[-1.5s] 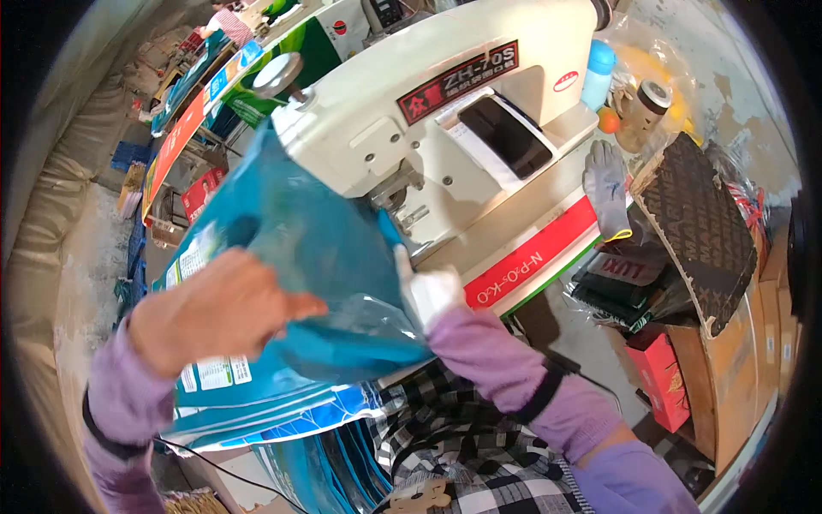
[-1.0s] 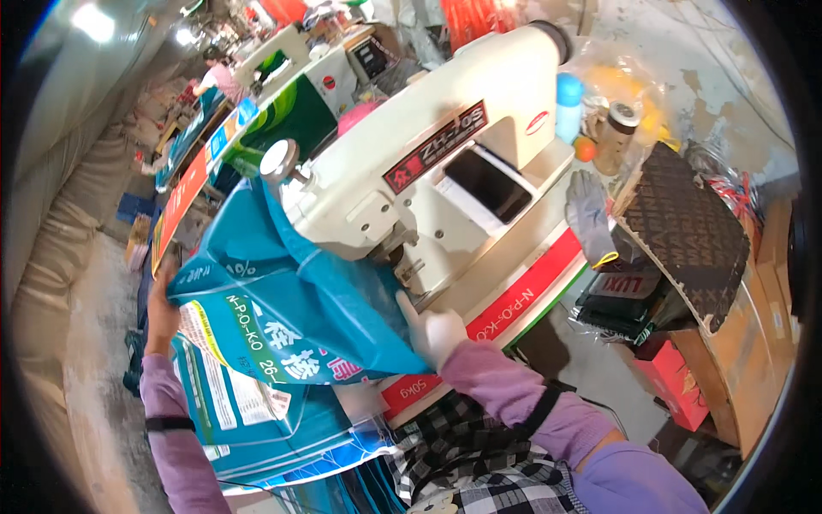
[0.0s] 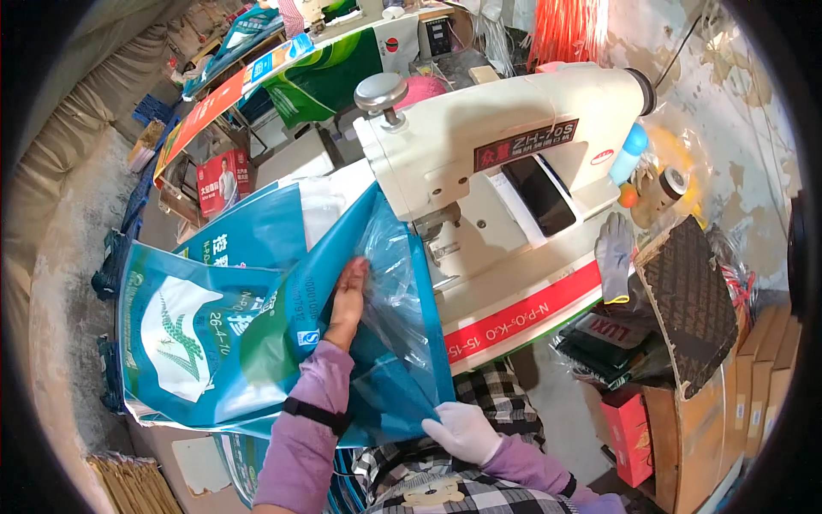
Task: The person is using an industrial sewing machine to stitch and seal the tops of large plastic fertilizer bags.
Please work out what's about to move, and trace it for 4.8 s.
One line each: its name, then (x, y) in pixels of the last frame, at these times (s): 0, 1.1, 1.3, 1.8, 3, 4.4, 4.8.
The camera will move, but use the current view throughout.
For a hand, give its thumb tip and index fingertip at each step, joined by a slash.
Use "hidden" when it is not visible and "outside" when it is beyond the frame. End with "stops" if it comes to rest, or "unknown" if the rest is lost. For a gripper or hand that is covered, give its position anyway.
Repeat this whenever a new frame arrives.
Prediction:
teal plastic fertilizer bag: (270, 332) (282, 341) (297, 342) (256, 254) (229, 372) (197, 507) (252, 496)
left hand: (359, 271)/(360, 259) (429, 312)/(426, 298) (389, 455)/(389, 416) (215, 370)/(215, 339) (334, 304)/(314, 280) outside outside
right hand: (423, 427)/(437, 433) (442, 431)/(463, 436) (465, 403)/(470, 406) (347, 375)/(349, 371) (383, 327)/(380, 325) (260, 453)/(257, 454) (346, 408)/(337, 409)

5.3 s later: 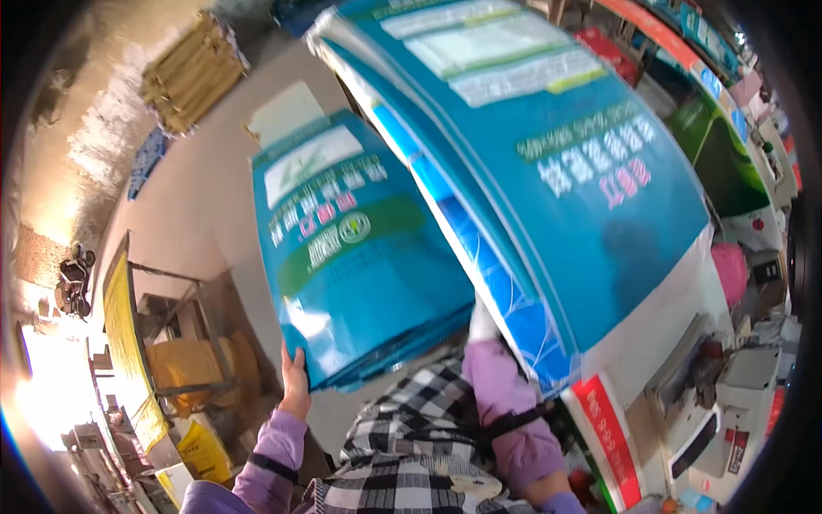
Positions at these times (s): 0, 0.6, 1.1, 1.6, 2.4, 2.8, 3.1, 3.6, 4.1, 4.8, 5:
teal plastic fertilizer bag: (340, 231) (337, 233) (354, 251) (421, 290) stops
teal plastic fertilizer bag: (552, 122) (552, 122) (552, 122) (552, 122) (552, 122) (552, 122) (552, 122) (552, 122) (552, 122) (626, 157) (624, 159)
left hand: (301, 347)/(295, 336) (329, 372)/(333, 368) (317, 395)/(324, 388) (390, 399)/(390, 374) (378, 395)/(383, 375) (378, 377)/(370, 367) (355, 407)/(367, 396) (344, 406)/(351, 396) (607, 352)/(617, 339) (610, 337)/(617, 338) (590, 355)/(601, 355)
right hand: (481, 287)/(490, 275) (482, 301)/(492, 302) (498, 295)/(492, 296) (506, 298)/(505, 296) (489, 293)/(490, 289) (486, 291)/(486, 287) (493, 293)/(493, 289) (485, 289)/(486, 283) (448, 366)/(446, 351) (644, 324)/(620, 322) (616, 337)/(602, 327)

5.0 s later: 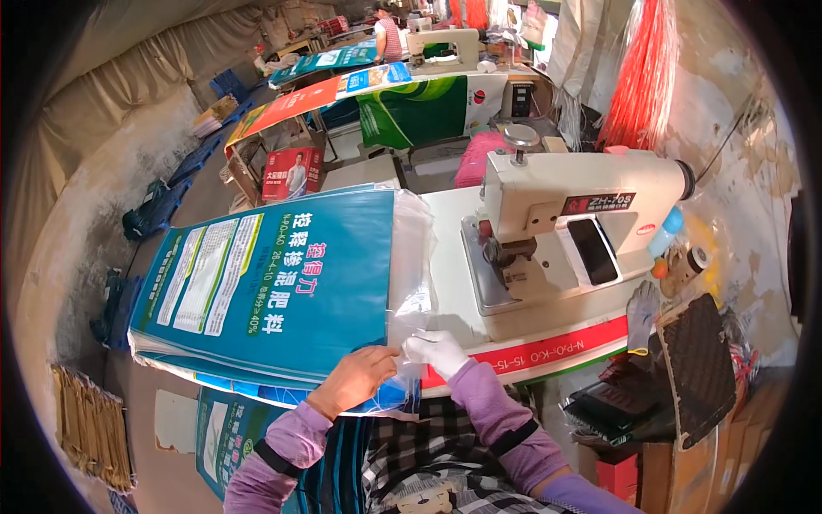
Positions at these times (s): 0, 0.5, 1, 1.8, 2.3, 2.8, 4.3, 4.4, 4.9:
teal plastic fertilizer bag: (276, 280) (274, 280) (281, 280) (278, 276) (279, 280) (279, 281) (288, 289) (291, 286) (286, 304)
left hand: (392, 369)/(393, 362) (381, 328)/(367, 304) (364, 326)/(347, 303) (383, 338)/(358, 327) (336, 341)/(317, 337) (310, 351)/(298, 339) (372, 351)/(350, 349) (394, 359)/(384, 351) (359, 391)/(356, 383)
right hand: (409, 335)/(401, 341) (410, 335)/(403, 349) (406, 335)/(405, 347) (391, 343)/(389, 363) (415, 350)/(424, 334) (421, 299)/(423, 293) (386, 383)/(386, 342) (391, 383)/(404, 362) (386, 397)/(391, 394)

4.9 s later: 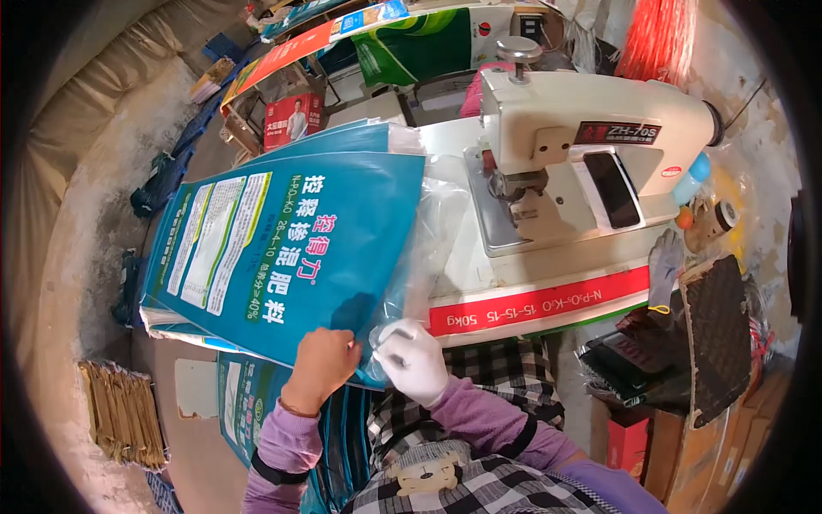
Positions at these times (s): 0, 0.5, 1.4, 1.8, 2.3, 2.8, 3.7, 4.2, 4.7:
teal plastic fertilizer bag: (285, 254) (297, 247) (281, 273) (277, 271) (234, 286) (381, 248) (404, 226) (419, 207) (360, 201)
left hand: (357, 344)/(354, 335) (374, 325)/(351, 341) (292, 429)/(293, 419) (294, 426)/(290, 425) (155, 202)/(162, 186) (455, 190)/(465, 195) (454, 193)/(465, 194) (520, 258)/(528, 250) (390, 328)/(409, 312)
right hand: (383, 351)/(388, 348) (374, 370)/(360, 346) (440, 224)/(451, 203) (433, 234)/(448, 231) (317, 390)/(294, 365) (538, 354)/(546, 333) (514, 375)/(523, 343) (524, 346)/(523, 325) (481, 262)/(473, 256)

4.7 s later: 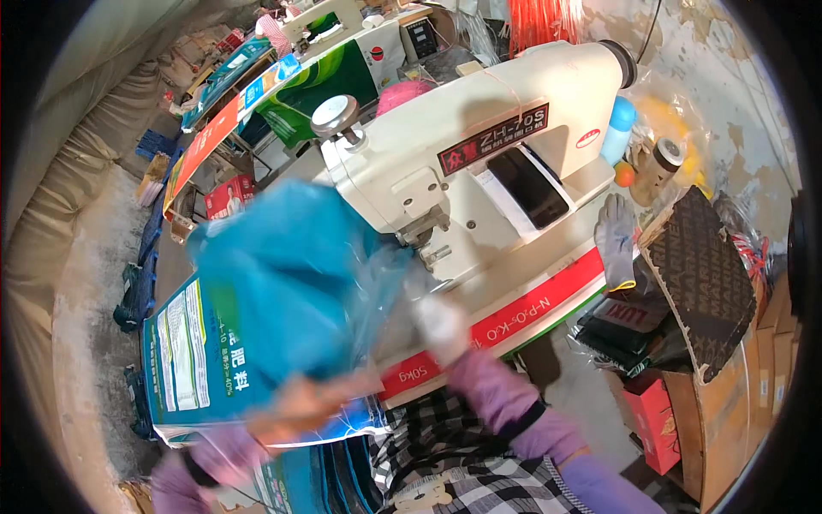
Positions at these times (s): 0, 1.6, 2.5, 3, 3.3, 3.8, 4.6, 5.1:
teal plastic fertilizer bag: (283, 302) (309, 281) (306, 308) (289, 316) (292, 316) (285, 292) (237, 294) (279, 307)
left hand: (343, 404)/(356, 385) (368, 391)/(371, 380) (404, 316)/(421, 286) (450, 461)/(418, 442) (408, 425)/(408, 418) (425, 400)/(437, 363) (143, 360)/(141, 352) (153, 371)/(152, 361)
right hand: (414, 314)/(406, 310) (426, 313)/(423, 278) (444, 372)/(439, 333) (453, 319)/(460, 301) (435, 335)/(440, 292) (424, 290)/(423, 255) (340, 392)/(360, 373) (359, 414)/(385, 406)

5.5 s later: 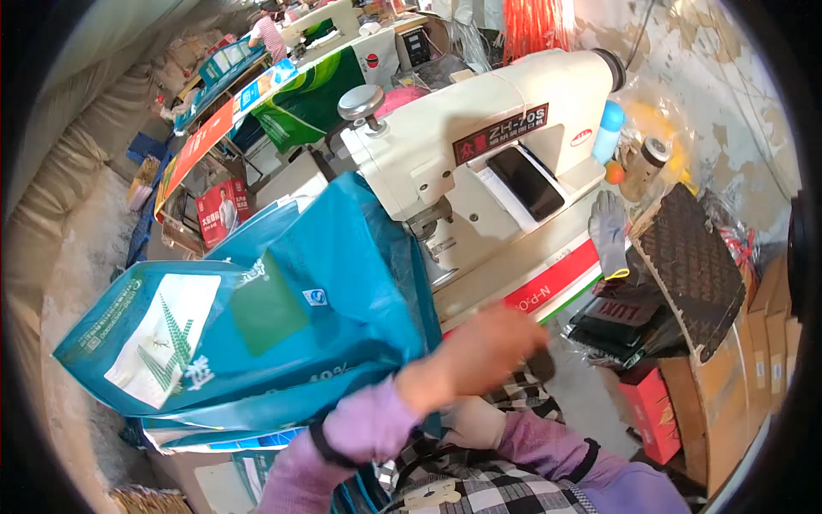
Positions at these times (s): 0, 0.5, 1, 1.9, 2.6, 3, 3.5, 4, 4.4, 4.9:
teal plastic fertilizer bag: (270, 321) (290, 336) (288, 338) (283, 334) (280, 327) (285, 331) (288, 322) (249, 308) (234, 395) (255, 387)
left hand: (497, 359)/(521, 339) (408, 301)/(409, 261) (419, 290)/(402, 258) (366, 306)/(370, 278) (420, 284)/(415, 275) (428, 267)/(404, 246) (341, 400)/(318, 361) (225, 408)/(219, 382) (211, 359)/(206, 335) (311, 306)/(292, 294)
right hand: (429, 433)/(430, 417) (442, 432)/(462, 432) (438, 435)/(460, 437) (418, 302)/(425, 286) (453, 329)/(437, 314) (450, 427)/(451, 418) (454, 370)/(457, 366) (354, 375)/(356, 371) (307, 338)/(309, 305) (339, 336)/(353, 325)

